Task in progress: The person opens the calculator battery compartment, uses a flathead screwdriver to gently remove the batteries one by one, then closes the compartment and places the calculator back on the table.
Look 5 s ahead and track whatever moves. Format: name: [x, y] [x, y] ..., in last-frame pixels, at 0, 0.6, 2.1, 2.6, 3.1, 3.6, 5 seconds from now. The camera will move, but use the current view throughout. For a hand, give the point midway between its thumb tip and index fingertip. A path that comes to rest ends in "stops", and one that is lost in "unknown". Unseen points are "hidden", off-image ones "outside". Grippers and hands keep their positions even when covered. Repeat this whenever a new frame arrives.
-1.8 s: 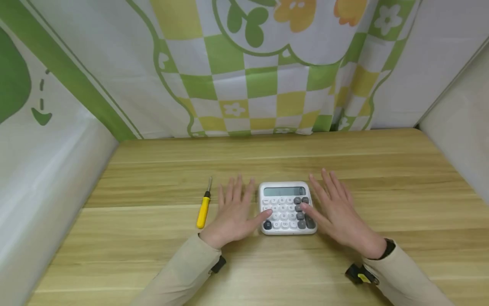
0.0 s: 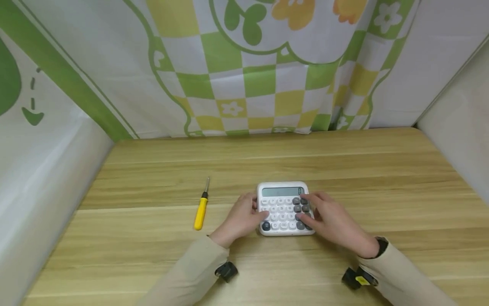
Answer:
white calculator: [285, 209] [285, 209] [282, 206] [281, 205] [279, 199] [279, 197] [285, 199]
left hand: [257, 205] [257, 203] [263, 197] [267, 194] [270, 189] [270, 188] [273, 195]
right hand: [291, 205] [290, 205] [280, 202] [279, 203] [277, 199] [277, 200] [283, 194]

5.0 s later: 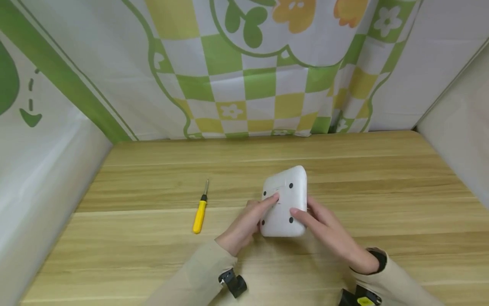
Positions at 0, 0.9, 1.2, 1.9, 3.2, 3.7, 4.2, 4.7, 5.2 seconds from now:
white battery cover: hidden [281, 182] [282, 183] [285, 185] [286, 190] [287, 190] [285, 191] stops
left hand: [273, 198] [266, 199] [263, 202] [260, 206] [259, 214] [260, 215] stops
right hand: [283, 197] [292, 195] [295, 196] [296, 200] [297, 204] stops

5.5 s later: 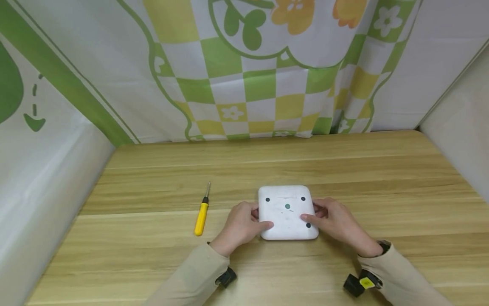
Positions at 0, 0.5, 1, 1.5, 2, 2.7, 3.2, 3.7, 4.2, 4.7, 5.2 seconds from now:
white battery cover: [285, 194] [285, 194] [285, 194] [285, 194] [285, 194] [284, 193] [284, 193] [287, 186] [288, 188] [289, 189] [296, 187]
left hand: [263, 220] [262, 215] [266, 203] stops
right hand: [298, 207] [297, 206] [294, 200] [285, 198] [279, 195] [277, 193] [278, 196] [276, 188] [277, 190] [277, 190] [283, 189]

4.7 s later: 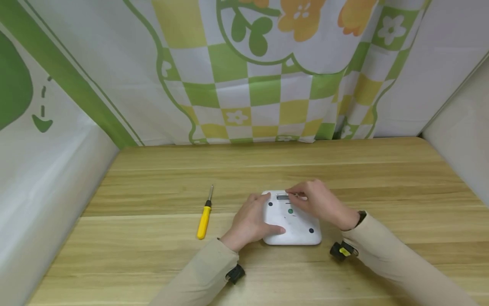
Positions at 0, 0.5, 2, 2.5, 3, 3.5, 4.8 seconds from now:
white battery cover: [293, 193] [299, 192] [330, 192] [334, 196] [336, 199] stops
right hand: [280, 194] [287, 193] [325, 191] [329, 194] [329, 198] [329, 199] [316, 202]

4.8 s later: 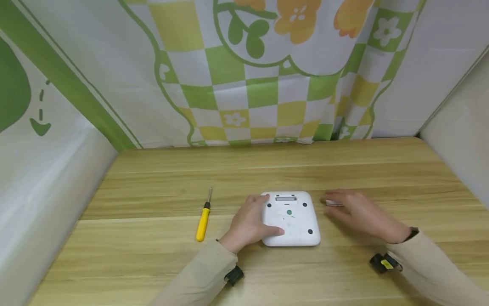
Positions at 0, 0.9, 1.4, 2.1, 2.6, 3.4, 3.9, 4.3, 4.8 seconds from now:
left hand: [268, 211] [268, 211] [268, 211] [268, 211] [264, 211] [226, 204] [205, 202] [201, 209] [200, 210]
right hand: [315, 203] [297, 217] [292, 221] stops

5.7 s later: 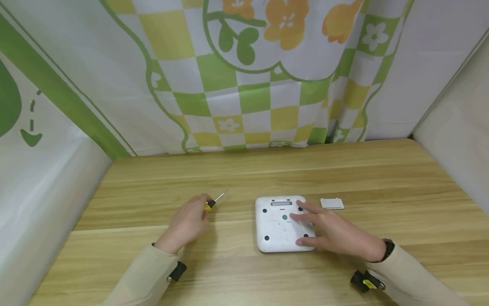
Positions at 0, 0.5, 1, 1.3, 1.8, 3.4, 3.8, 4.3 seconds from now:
yellow-handled screwdriver: [204, 210] [224, 210] [237, 206] [239, 208] [241, 208] [245, 199] [242, 204] [241, 206]
left hand: [203, 206] [225, 205] [236, 202] [239, 207] [243, 208] [246, 201] [242, 204] [241, 205]

